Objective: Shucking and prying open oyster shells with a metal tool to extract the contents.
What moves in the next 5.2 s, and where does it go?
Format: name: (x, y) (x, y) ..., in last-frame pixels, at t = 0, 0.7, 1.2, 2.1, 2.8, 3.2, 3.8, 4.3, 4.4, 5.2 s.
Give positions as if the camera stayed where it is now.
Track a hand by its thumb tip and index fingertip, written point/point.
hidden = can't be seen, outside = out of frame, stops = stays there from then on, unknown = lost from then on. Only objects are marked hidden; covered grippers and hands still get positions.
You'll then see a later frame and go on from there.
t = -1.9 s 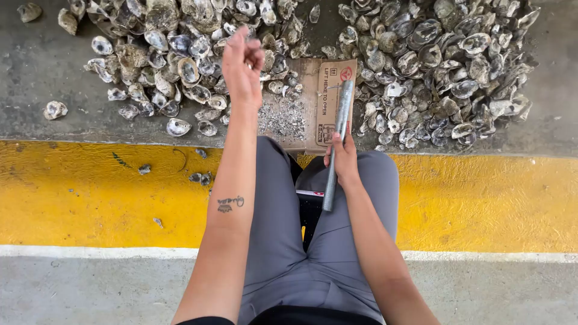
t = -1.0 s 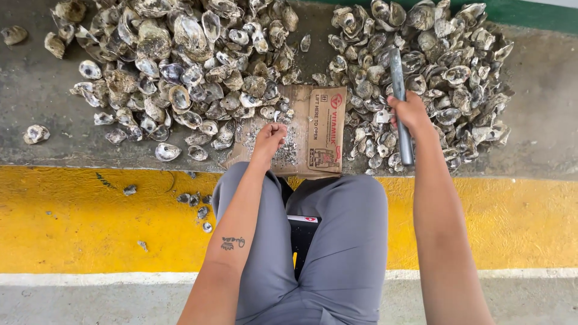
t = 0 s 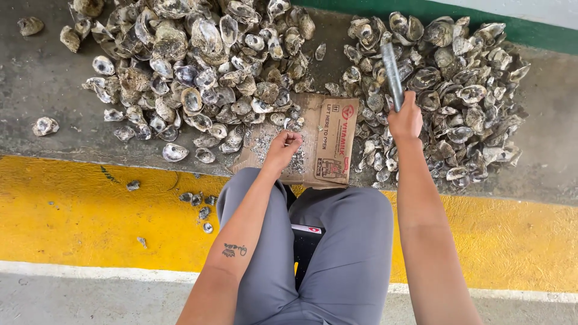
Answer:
gray metal pipe tool: (394, 83) (351, 148) (329, 186) (317, 187) (316, 190) (317, 190) (318, 190) (319, 184) (316, 192) (319, 189)
pale oyster shell: hidden (313, 144) (286, 135) (282, 134) (287, 140) stops
left hand: (300, 141)/(300, 139) (308, 147)/(306, 136) (284, 138)/(292, 123) (289, 152)/(286, 132) (296, 153)/(285, 142) stops
right hand: (392, 108)/(403, 99) (334, 147)/(343, 140) (319, 178)/(322, 172) (310, 178)/(311, 180) (305, 183)/(312, 186) (307, 181)/(314, 186) (307, 183)/(314, 187) (311, 180)/(319, 182) (308, 182)/(316, 185) (308, 182)/(315, 185)

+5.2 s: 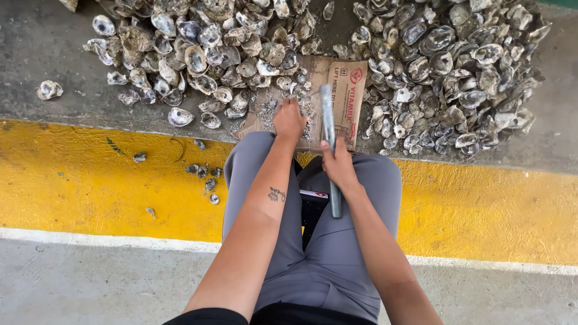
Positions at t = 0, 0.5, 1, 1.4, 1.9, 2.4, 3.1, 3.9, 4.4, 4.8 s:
gray metal pipe tool: (331, 151) (328, 155) (328, 152) (336, 151) (340, 149) (377, 99) (447, 41) outside (468, 107) (509, 79)
pale oyster shell: (297, 105) (298, 104) (300, 103) (293, 93) outside hidden hidden hidden hidden hidden
left hand: (304, 118)/(293, 104) (304, 117)/(293, 103) (307, 117)/(295, 101) (308, 117)/(298, 97) (271, 32)/outside (301, 115)/(289, 88) (307, 121)/(301, 105) (307, 119)/(306, 110) stops
right hand: (319, 143)/(326, 148) (322, 140)/(330, 145) (322, 141)/(330, 147) (329, 140)/(330, 145) (336, 135)/(334, 138) (362, 133)/(368, 121) (460, 55)/(459, 42) (436, 20)/(440, 14) (498, 125)/(493, 118) (452, 123)/(457, 118)

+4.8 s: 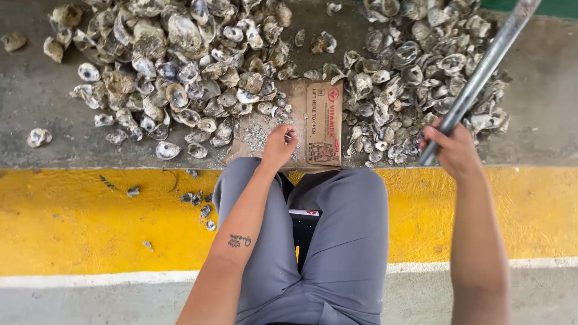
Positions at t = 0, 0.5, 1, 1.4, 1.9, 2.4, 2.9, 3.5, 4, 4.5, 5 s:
gray metal pipe tool: (477, 83) (358, 61) (349, 98) (320, 117) (311, 152) (301, 157) (310, 164) (304, 166) (298, 168) (299, 162) (302, 160)
gray and white oyster shell: hidden hidden (329, 121) (279, 122) (261, 119) (263, 121) (260, 122) (271, 123) (275, 126) stops
left hand: (297, 138)/(295, 130) (296, 138)/(294, 130) (304, 126)/(306, 120) (286, 124)/(285, 122) (266, 123)/(261, 117) (267, 122)/(261, 119) (268, 121)/(261, 120) (269, 123)/(259, 119) (276, 130)/(267, 130) (274, 133)/(274, 138) (274, 133)/(275, 139)
right hand: (430, 129)/(435, 123) (353, 99)/(364, 97) (342, 128)/(342, 125) (311, 141)/(317, 141) (305, 178)/(316, 166) (302, 183)/(313, 161) (305, 182)/(317, 164) (302, 184)/(311, 169) (296, 185)/(305, 171) (297, 183)/(306, 168) (299, 181)/(308, 164)

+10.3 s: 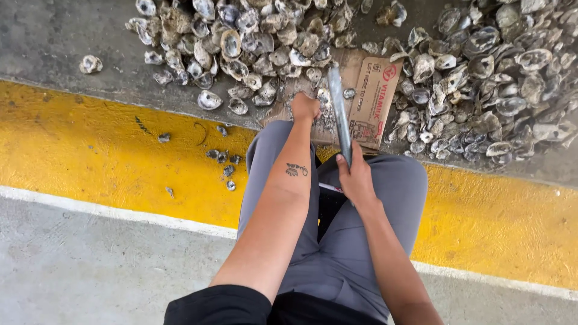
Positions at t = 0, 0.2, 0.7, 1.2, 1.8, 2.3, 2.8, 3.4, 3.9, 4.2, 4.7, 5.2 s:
gray metal pipe tool: (344, 136) (340, 142) (348, 136) (360, 136) (343, 143) (343, 141) (340, 142) (370, 133) (458, 107) (444, 48) (425, 32) (379, 93)
gray and white oyster shell: (323, 97) (321, 99) (323, 96) (318, 93) (314, 91) (315, 94) (315, 94) (326, 78) hidden hidden hidden hidden
left hand: (314, 104)/(313, 104) (314, 103)/(312, 104) (315, 106)/(310, 104) (314, 106)/(317, 100) (319, 101)/(303, 85) (317, 101)/(309, 96) (318, 103)/(310, 99) (324, 84)/(322, 86) (321, 107)/(315, 99) (327, 106)/(324, 96) (333, 114)/(331, 106) (352, 107)/(346, 85)
right hand: (340, 157)/(353, 139) (338, 158)/(351, 143) (341, 156)/(355, 140) (350, 153)/(357, 141) (337, 161)/(349, 146) (336, 160)/(348, 144) (336, 160)/(347, 144) (356, 152)/(362, 148) (427, 112)/(440, 112) (424, 67)/(440, 55) (412, 57)/(427, 48) (358, 99)/(367, 97)

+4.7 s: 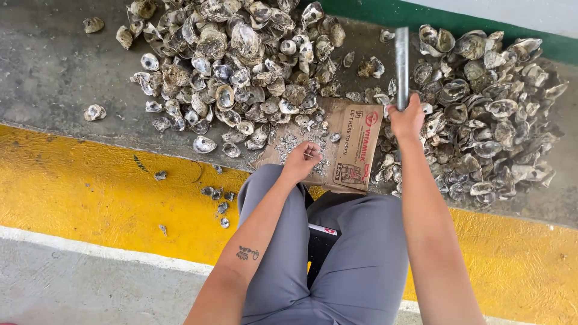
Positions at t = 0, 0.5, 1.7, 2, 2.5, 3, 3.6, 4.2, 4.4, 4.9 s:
gray metal pipe tool: (402, 86) (361, 141) (323, 183) (323, 183) (324, 175) (321, 183) (323, 176) (325, 181) (322, 186) (326, 183)
cupped gray oyster shell: hidden (334, 140) (298, 134) stops
left hand: (321, 157)/(319, 150) (336, 153)/(331, 133) (297, 135)/(288, 138) (298, 136)/(287, 134) (295, 136)/(289, 139) (295, 135)/(287, 137) (296, 137)/(291, 144) (297, 136)/(288, 139) stops
right hand: (392, 106)/(405, 100) (342, 147)/(350, 144) (316, 183)/(320, 175) (315, 186)/(321, 177) (317, 182)/(324, 170) (313, 185)/(319, 179) (318, 178)/(321, 177) (321, 181)/(318, 186) (322, 181)/(320, 185) (321, 181)/(322, 191)

